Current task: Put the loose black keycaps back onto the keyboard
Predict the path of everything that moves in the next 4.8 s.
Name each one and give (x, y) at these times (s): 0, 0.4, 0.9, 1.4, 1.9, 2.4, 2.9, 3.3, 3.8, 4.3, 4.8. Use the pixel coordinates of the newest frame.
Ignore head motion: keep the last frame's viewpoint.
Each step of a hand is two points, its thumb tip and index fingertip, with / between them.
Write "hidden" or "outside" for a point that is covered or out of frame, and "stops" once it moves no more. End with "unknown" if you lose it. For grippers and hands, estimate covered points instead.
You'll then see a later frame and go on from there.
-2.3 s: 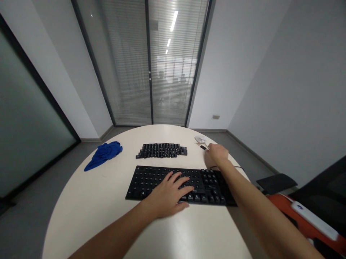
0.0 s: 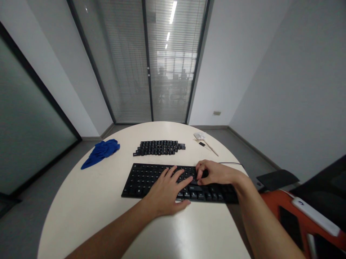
black keyboard: (181, 183) (181, 183) (181, 183) (181, 183) (181, 183) (181, 183) (181, 183) (181, 183) (191, 183) stops
left hand: (188, 203)/(192, 178) (188, 203)/(192, 178) (188, 203)/(192, 179) (188, 204)/(193, 179) (189, 205)/(192, 178) (189, 204)/(192, 179) (189, 203)/(192, 180) (191, 204)/(192, 180) (170, 202)/(171, 166) (172, 207)/(172, 168) (170, 203)/(170, 166)
right hand: (200, 184)/(199, 183) (200, 184)/(199, 182) (201, 183)/(197, 180) (204, 185)/(198, 180) (202, 185)/(198, 180) (200, 186)/(198, 181) (198, 183)/(190, 165) (196, 183)/(189, 165) (190, 188)/(183, 167) (182, 161)/(180, 155) (177, 155)/(176, 152)

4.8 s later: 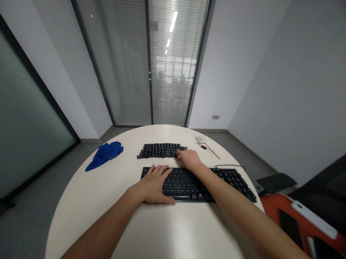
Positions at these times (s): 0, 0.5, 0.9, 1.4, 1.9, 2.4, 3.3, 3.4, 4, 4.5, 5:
small black keycap: (176, 155) (190, 169) (194, 183) (194, 184) (194, 185) (195, 185) (195, 185) (195, 185) (194, 185) hidden hidden
right hand: (179, 158)/(178, 155) (192, 172)/(190, 171) (197, 185)/(194, 183) (198, 186)/(195, 184) (198, 188)/(196, 186) (195, 187)/(186, 165) (195, 187)/(190, 165) (195, 187)/(189, 166) (195, 183)/(189, 166) (179, 160)/(176, 154) (175, 157)/(173, 154)

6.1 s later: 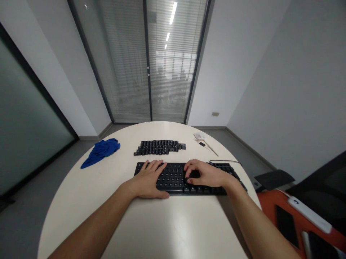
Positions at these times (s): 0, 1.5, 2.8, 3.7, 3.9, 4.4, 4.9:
small black keycap: (167, 153) (167, 153) (167, 153) (167, 153) (169, 153) (176, 158) (179, 176)
left hand: (168, 198)/(167, 164) (168, 198)/(168, 164) (163, 160)/(165, 157) (167, 153)/(168, 154) (168, 154)/(169, 155) (174, 160)/(177, 159) (177, 179)/(182, 176)
right hand: (189, 182)/(187, 180) (185, 184)/(182, 163) (186, 184)/(182, 163) (185, 175)/(181, 164) stops

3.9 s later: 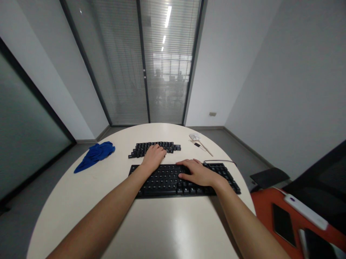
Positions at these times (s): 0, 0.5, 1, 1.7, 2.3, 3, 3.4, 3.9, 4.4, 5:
small black keycap: (164, 155) (170, 160) (173, 178) (175, 183) (175, 183) stops
left hand: (163, 156)/(164, 157) (169, 161)/(171, 160) (171, 180)/(176, 177) (172, 185)/(175, 181) (174, 186)/(177, 184) (176, 184)/(179, 185) (175, 189)/(175, 189) (171, 198)/(174, 188) (172, 195)/(173, 190) (171, 196)/(173, 191)
right hand: (180, 176)/(176, 165) (179, 174)/(176, 165) (180, 173)/(177, 164) (179, 173)/(176, 165) (180, 173)/(176, 164) (180, 173)/(176, 164) (178, 178)/(176, 165) (175, 181)/(175, 164) (177, 185)/(174, 164) (178, 186)/(175, 164)

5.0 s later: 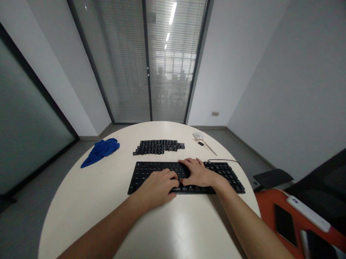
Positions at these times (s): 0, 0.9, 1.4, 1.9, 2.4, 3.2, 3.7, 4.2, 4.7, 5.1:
small black keycap: (162, 153) (162, 153) (163, 152) (165, 153) (169, 161) (175, 179) stops
left hand: (175, 193)/(178, 188) (161, 159)/(161, 157) (163, 153)/(163, 151) (164, 153)/(165, 153) (170, 163)/(172, 159) (173, 181)/(176, 179) (173, 182)/(176, 180) (175, 183)/(177, 182) (176, 182)/(178, 184) (177, 193)/(176, 187)

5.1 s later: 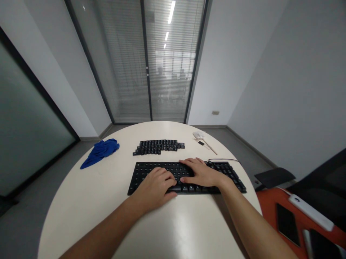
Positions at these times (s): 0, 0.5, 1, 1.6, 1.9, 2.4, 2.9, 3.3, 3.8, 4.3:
small black keycap: (159, 153) (159, 153) (159, 153) (159, 153) (159, 153) (159, 153) (159, 152) (162, 154) (168, 158) (170, 178)
left hand: (177, 194)/(176, 188) (169, 192)/(176, 185) (170, 193)/(174, 188) (170, 191)/(174, 187) (170, 184)/(171, 184) (156, 156)/(159, 155) (159, 154)/(161, 153) (161, 155)/(163, 156) (167, 159)/(170, 158) (169, 181)/(173, 178)
right hand: (182, 181)/(179, 161) (177, 181)/(178, 161) (177, 181)/(177, 161) (177, 182)/(177, 161) (177, 181)/(177, 161) (176, 177)/(176, 161) (193, 155)/(189, 154) (192, 156)/(189, 156) (187, 158)/(185, 158) (182, 160)/(181, 162)

